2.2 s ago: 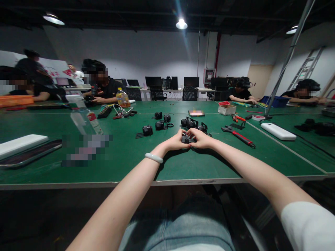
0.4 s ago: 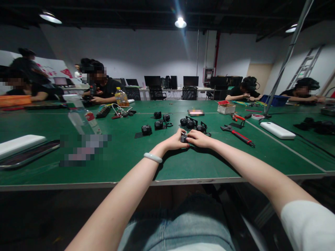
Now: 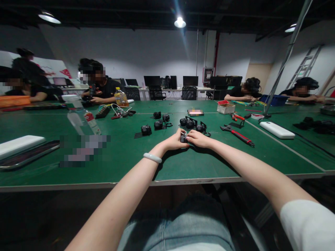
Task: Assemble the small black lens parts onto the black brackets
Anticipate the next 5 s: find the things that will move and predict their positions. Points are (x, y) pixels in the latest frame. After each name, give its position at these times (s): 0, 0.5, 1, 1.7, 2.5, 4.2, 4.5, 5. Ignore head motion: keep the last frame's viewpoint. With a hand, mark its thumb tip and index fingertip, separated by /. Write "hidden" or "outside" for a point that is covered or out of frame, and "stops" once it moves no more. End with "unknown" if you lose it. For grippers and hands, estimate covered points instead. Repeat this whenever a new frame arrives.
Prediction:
small black lens and bracket assembly: (183, 138) (184, 138) (183, 138) (184, 138) (183, 138) (176, 132) stops
red-handled adjustable wrench: (237, 135) (237, 135) (237, 135) (237, 135) (237, 135) (236, 131) (237, 131) (227, 120)
left hand: (188, 146)/(186, 134) (188, 146)/(186, 134) (188, 146)/(186, 134) (188, 146)/(187, 134) (188, 146)/(186, 134) (181, 137)/(176, 127) (181, 137)/(177, 127) (181, 138)/(179, 128)
right hand: (187, 138)/(186, 139) (190, 142)/(186, 135) (189, 143)/(186, 136) (188, 141)/(185, 136) (187, 140)/(186, 136) (227, 132)/(232, 130) (228, 130)/(234, 128) (222, 120)/(224, 115)

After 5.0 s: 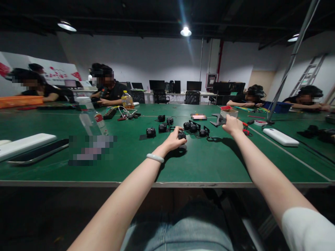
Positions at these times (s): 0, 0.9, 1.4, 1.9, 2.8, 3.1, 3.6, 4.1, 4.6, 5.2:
small black lens and bracket assembly: (182, 135) (186, 138) (187, 139) (186, 138) (185, 138) (185, 138) (185, 138) (186, 141) (183, 140) (183, 139)
red-handled adjustable wrench: (231, 125) (208, 132) (208, 133) (207, 133) (207, 134) (207, 134) (208, 135) (208, 135) (203, 141) (204, 141)
left hand: (185, 141)/(184, 131) (188, 134)/(191, 135) (187, 132)/(194, 135) (183, 131)/(190, 134) (183, 131)/(189, 135) (182, 131)/(188, 134) (183, 132)/(189, 137) (185, 133)/(194, 141) (182, 132)/(188, 139) (182, 132)/(188, 137)
right hand: (226, 125)/(227, 120) (206, 135)/(204, 131) (205, 137)/(202, 133) (204, 137)/(202, 134) (204, 138)/(202, 135) (205, 138)/(203, 136) (205, 138)/(203, 135) (205, 139)/(203, 136) (198, 139)/(203, 144) (198, 139)/(204, 144)

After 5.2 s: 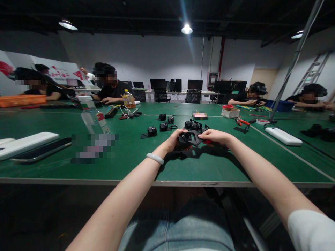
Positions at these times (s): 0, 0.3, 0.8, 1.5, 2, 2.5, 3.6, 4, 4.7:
small black lens and bracket assembly: (185, 137) (185, 137) (186, 137) (186, 137) (187, 137) (191, 141) (192, 144) (192, 143) (190, 137)
left hand: (183, 131)/(189, 135) (183, 130)/(189, 136) (183, 130)/(192, 138) (183, 127)/(194, 140) (184, 128)/(194, 135) (190, 136)/(194, 138) (194, 147)/(197, 138) (192, 145)/(196, 137) (187, 134)/(192, 132)
right hand: (200, 137)/(206, 143) (199, 137)/(205, 143) (197, 137)/(202, 144) (193, 135)/(200, 144) (193, 135)/(199, 143) (194, 139)/(200, 142) (196, 143)/(200, 138) (195, 141)/(200, 138) (196, 133)/(203, 135)

